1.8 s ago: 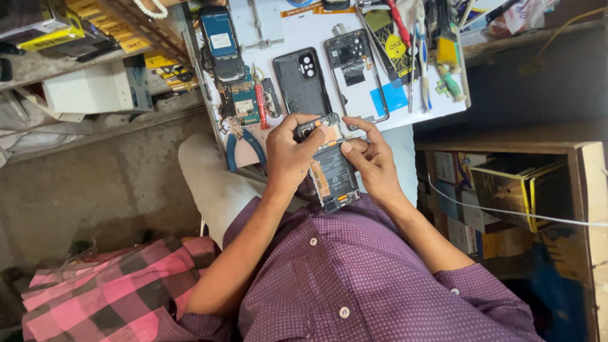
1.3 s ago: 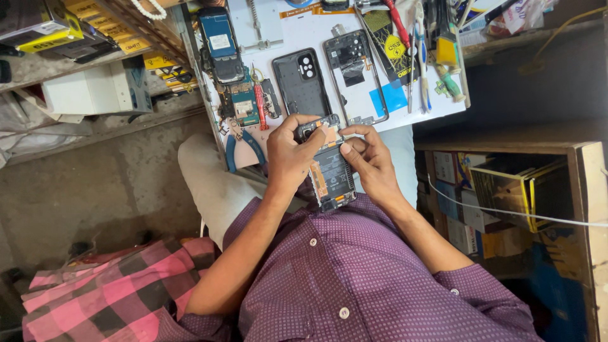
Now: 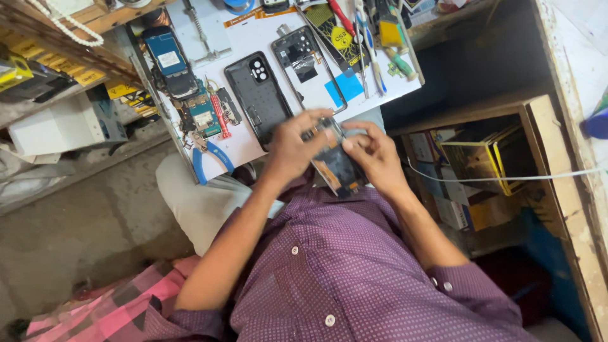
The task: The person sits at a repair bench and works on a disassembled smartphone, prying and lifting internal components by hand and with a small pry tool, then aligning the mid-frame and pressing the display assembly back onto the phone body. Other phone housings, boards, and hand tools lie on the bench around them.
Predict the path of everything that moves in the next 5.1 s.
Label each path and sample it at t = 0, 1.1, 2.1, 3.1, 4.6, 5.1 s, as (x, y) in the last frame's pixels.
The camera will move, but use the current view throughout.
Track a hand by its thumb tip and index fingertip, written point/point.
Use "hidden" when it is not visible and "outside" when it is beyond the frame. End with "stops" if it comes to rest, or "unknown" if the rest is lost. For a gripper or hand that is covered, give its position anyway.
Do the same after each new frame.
opened smartphone body with exposed battery: (334, 158) (294, 102) (297, 101) (298, 105) stops
left hand: (330, 133)/(330, 114) (288, 61)/(284, 41) (292, 61)/(285, 45) (291, 65)/(286, 49) (294, 74)/(288, 59) (293, 72)/(287, 53)
right hand: (344, 145)/(343, 127) (289, 67)/(291, 61) (289, 68)/(291, 61) (289, 72)/(290, 66) (293, 74)/(297, 73) (291, 75)/(292, 74)

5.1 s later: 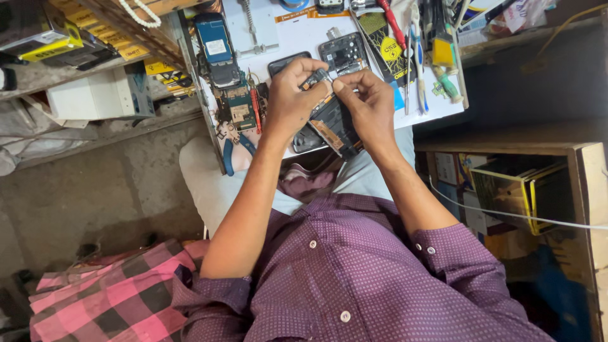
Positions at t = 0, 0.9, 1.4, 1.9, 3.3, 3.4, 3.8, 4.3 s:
opened smartphone body with exposed battery: (332, 114) (328, 115) (325, 115) (325, 116) (319, 122) (319, 121) (319, 112) (308, 113)
left hand: (334, 76)/(331, 55) (327, 82)/(325, 63) (320, 81)/(317, 64) (325, 82)/(321, 58) (325, 86)/(312, 57) (324, 87)/(306, 58) (329, 105)/(294, 68) (325, 116)/(303, 86)
right hand: (331, 78)/(332, 77) (329, 81)/(327, 74) (336, 90)/(327, 85) (334, 93)/(328, 90) (332, 94)/(330, 86) (334, 93)/(334, 83) (337, 92)/(348, 65) (331, 98)/(327, 84)

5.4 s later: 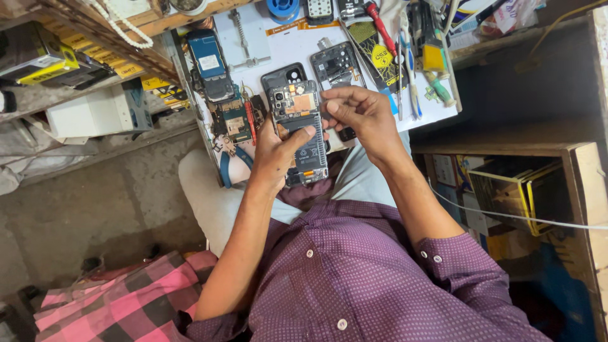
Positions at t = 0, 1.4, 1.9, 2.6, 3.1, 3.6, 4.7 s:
metal tweezers: (358, 55) (358, 55) (358, 55) (358, 55) (357, 51) (398, 58) (360, 98)
left hand: (312, 128)/(310, 107) (316, 128)/(297, 105) (320, 129)/(300, 110) (303, 122)/(281, 99) (304, 123)/(283, 99) stops
right hand: (331, 106)/(324, 96) (327, 108)/(322, 101) (327, 107)/(329, 108) (358, 115)/(360, 108) (365, 63)/(366, 37) (389, 67)/(383, 64) (347, 97)/(345, 95)

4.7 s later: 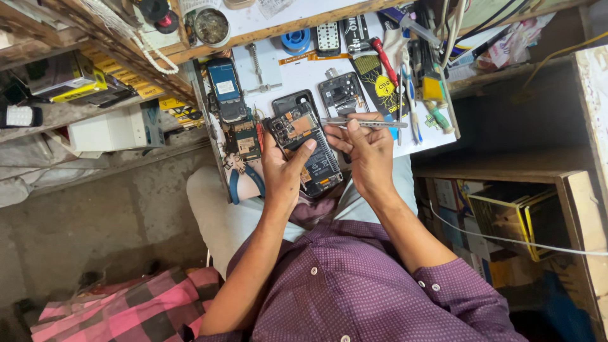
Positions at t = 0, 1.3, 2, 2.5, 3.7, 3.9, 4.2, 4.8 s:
opened smartphone body with exposed battery: (306, 150) (366, 189) (361, 210) (363, 213) stops
metal tweezers: (365, 123) (424, 170) (412, 195) stops
left hand: (313, 142)/(296, 122) (371, 178)/(345, 152) (359, 185)/(355, 173) (362, 191)/(362, 175) (369, 193)/(365, 178) stops
right hand: (352, 121)/(350, 119) (413, 165)/(411, 165) (402, 191)/(403, 191) (400, 194)/(398, 194) stops

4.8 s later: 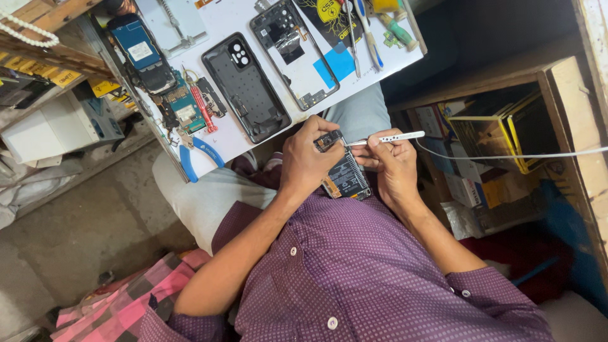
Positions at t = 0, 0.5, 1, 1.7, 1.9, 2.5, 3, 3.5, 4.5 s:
metal tweezers: (387, 139) (388, 140) (387, 139) (391, 141) (410, 137) (370, 147) (372, 147) (372, 143) (374, 139)
right hand: (374, 139)/(372, 138) (373, 138)/(372, 139) (373, 139)/(373, 138) (375, 141)/(374, 140) (397, 137)/(392, 136) (353, 149)/(351, 146) (352, 150)/(351, 148) (350, 151)/(350, 153) (354, 143)/(352, 145)

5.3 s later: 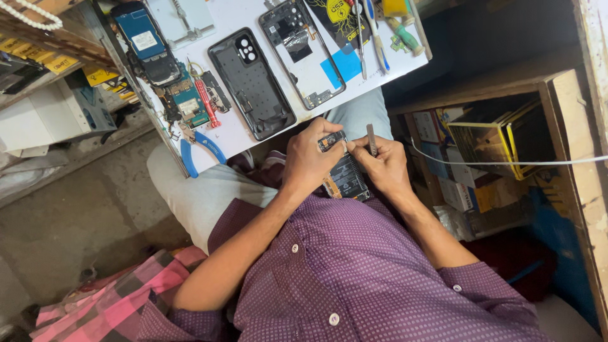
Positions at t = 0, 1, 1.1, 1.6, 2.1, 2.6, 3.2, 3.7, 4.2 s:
opened smartphone body with exposed battery: (343, 169) (332, 164) (324, 161) (232, 149) (242, 127) (295, 84) (301, 107) (313, 142) (316, 158)
metal tweezers: (372, 144) (357, 134) (351, 128) (304, 123) (333, 88) (369, 56) (368, 106) (415, 110) (371, 131)
left hand: (342, 143)/(337, 130) (324, 144)/(316, 134) (312, 143)/(307, 135) (192, 145)/(189, 135) (200, 129)/(195, 118) (265, 71)/(264, 61) (281, 84)/(279, 69) (305, 115)/(300, 97) (312, 132)/(310, 114)
right hand: (352, 147)/(350, 148) (335, 141)/(334, 140) (330, 132)/(328, 131) (299, 126)/(292, 114) (307, 89)/(300, 91) (342, 65)/(337, 61) (347, 113)/(344, 109) (424, 92)/(381, 123) (349, 134)/(347, 127)

